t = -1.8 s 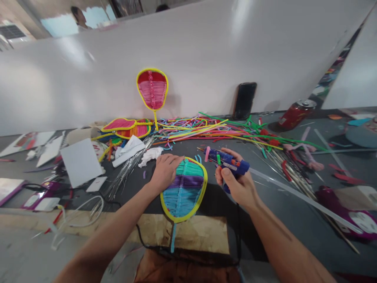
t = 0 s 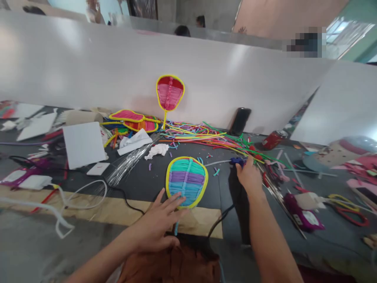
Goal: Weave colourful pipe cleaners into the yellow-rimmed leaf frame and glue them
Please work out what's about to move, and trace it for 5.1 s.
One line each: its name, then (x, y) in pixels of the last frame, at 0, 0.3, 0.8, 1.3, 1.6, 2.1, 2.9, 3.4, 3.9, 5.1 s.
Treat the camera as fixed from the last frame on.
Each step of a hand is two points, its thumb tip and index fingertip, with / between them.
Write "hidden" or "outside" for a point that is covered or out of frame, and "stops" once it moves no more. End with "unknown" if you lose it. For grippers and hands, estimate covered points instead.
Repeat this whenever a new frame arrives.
short teal pipe cleaner piece: (216, 171) (216, 171) (213, 168) (192, 169) (192, 169) (193, 171) (192, 169) (193, 162) (194, 169) (194, 174)
left hand: (175, 239)/(189, 210) (169, 232)/(189, 215) (182, 211)/(189, 194) (193, 167)/(193, 169) (191, 164)/(191, 166) (192, 165)/(191, 170) (191, 163)/(190, 167) (185, 157)/(185, 160) (193, 167)/(192, 168) (195, 170)/(192, 174)
right hand: (239, 164)/(249, 156) (222, 172)/(213, 168) (212, 164)/(209, 164) (195, 172)/(197, 164) (195, 170)/(194, 170) (193, 173)/(193, 167) (205, 165)/(205, 177) (199, 166)/(201, 162) (198, 167)/(195, 169) (196, 170)/(194, 172)

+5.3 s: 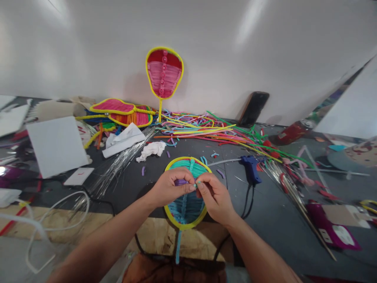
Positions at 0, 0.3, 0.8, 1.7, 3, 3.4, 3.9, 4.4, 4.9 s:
short teal pipe cleaner piece: (196, 185) (193, 183) (196, 182) (196, 185) (194, 181) (194, 179) (197, 180) (197, 178) (195, 176)
left hand: (199, 188)/(193, 189) (197, 187)/(191, 190) (196, 182)/(193, 187) (196, 187)/(192, 190) (191, 182)/(191, 187) (191, 179)/(190, 182) (194, 179)/(195, 182) (192, 180)/(198, 179) (190, 175)/(190, 178)
right hand: (199, 184)/(196, 187) (196, 185)/(195, 187) (199, 180)/(198, 183) (199, 182)/(197, 186) (196, 182)/(197, 188) (199, 179)/(196, 180) (198, 180)/(198, 186) (197, 179)/(198, 189) (199, 176)/(196, 178)

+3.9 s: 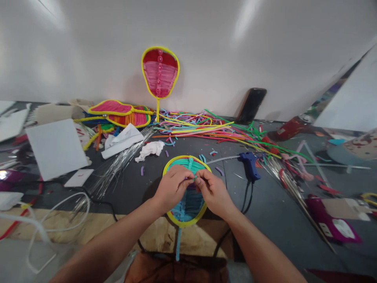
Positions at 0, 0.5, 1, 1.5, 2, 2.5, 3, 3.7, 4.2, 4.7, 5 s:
right hand: (196, 178)/(196, 184) (196, 177)/(197, 186) (197, 174)/(194, 176) (196, 180)/(192, 180) (196, 178)/(189, 178) (197, 180)/(189, 179) (197, 179)/(189, 178) (196, 179)/(191, 180) (196, 175)/(195, 181) (195, 175)/(194, 181) (198, 174)/(197, 179)

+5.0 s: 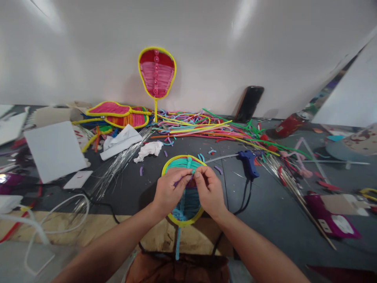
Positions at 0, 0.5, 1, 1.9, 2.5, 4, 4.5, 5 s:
short teal pipe cleaner piece: (193, 174) (191, 174) (190, 175) (190, 171) (190, 174) (190, 174) (185, 169) (179, 164)
left hand: (189, 175)/(193, 173) (187, 174)/(191, 175) (188, 178)/(190, 179) (189, 172)/(189, 174) (190, 175)/(190, 176) (190, 175)/(189, 180) (188, 171)/(186, 174) (181, 162)/(179, 166)
right hand: (196, 173)/(195, 178) (193, 174)/(192, 179) (192, 175)/(191, 180) (196, 171)/(194, 174) (192, 175)/(193, 179) (193, 176)/(192, 181) (214, 163)/(211, 163) (244, 167)/(251, 160)

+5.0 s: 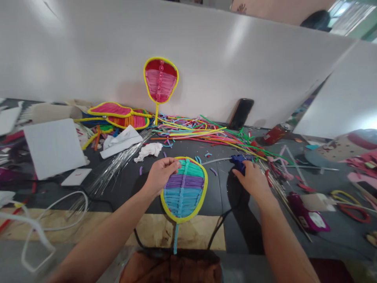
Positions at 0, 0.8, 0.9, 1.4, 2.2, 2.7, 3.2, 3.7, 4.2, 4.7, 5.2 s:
blue hot glue gun: (239, 163) (262, 158) (253, 158) (212, 175) (209, 176) (233, 164) (242, 164) (241, 164) (240, 163) (241, 163) (252, 160)
short teal pipe cleaner piece: (179, 164) (179, 165) (179, 165) (179, 164) (181, 165) (182, 164) (188, 164) (186, 164) (188, 164) stops
left hand: (181, 162)/(179, 166) (181, 162)/(179, 168) (181, 163)/(179, 167) (181, 164)/(180, 166) (182, 166)/(181, 168) (181, 165)/(181, 166) (188, 166)/(185, 167) (185, 166)/(185, 165) (187, 165)/(187, 166) (179, 169)/(187, 168) (169, 145)/(171, 145)
right hand: (236, 169)/(243, 163) (251, 165)/(253, 161) (241, 165)/(242, 165) (206, 181)/(206, 189) (203, 183)/(201, 176) (226, 167)/(219, 178) (233, 167)/(224, 175) (232, 167)/(223, 176) (232, 166)/(222, 175) (233, 165)/(223, 175) (250, 161)/(237, 167)

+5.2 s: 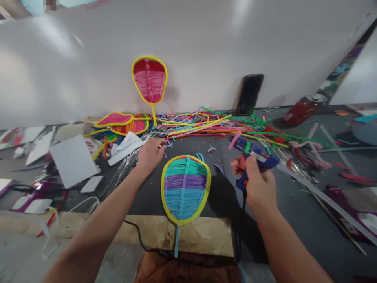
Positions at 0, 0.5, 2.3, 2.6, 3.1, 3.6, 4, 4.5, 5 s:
blue hot glue gun: (254, 154) (308, 149) hidden (210, 180) stops
tiny teal pipe cleaner scrap: hidden (207, 148) (177, 169) stops
left hand: (166, 146)/(168, 145) (206, 148)/(209, 148) (176, 167)/(175, 171) (177, 168)/(176, 174) stops
right hand: (251, 155)/(238, 163) (306, 148)/(286, 153) unknown

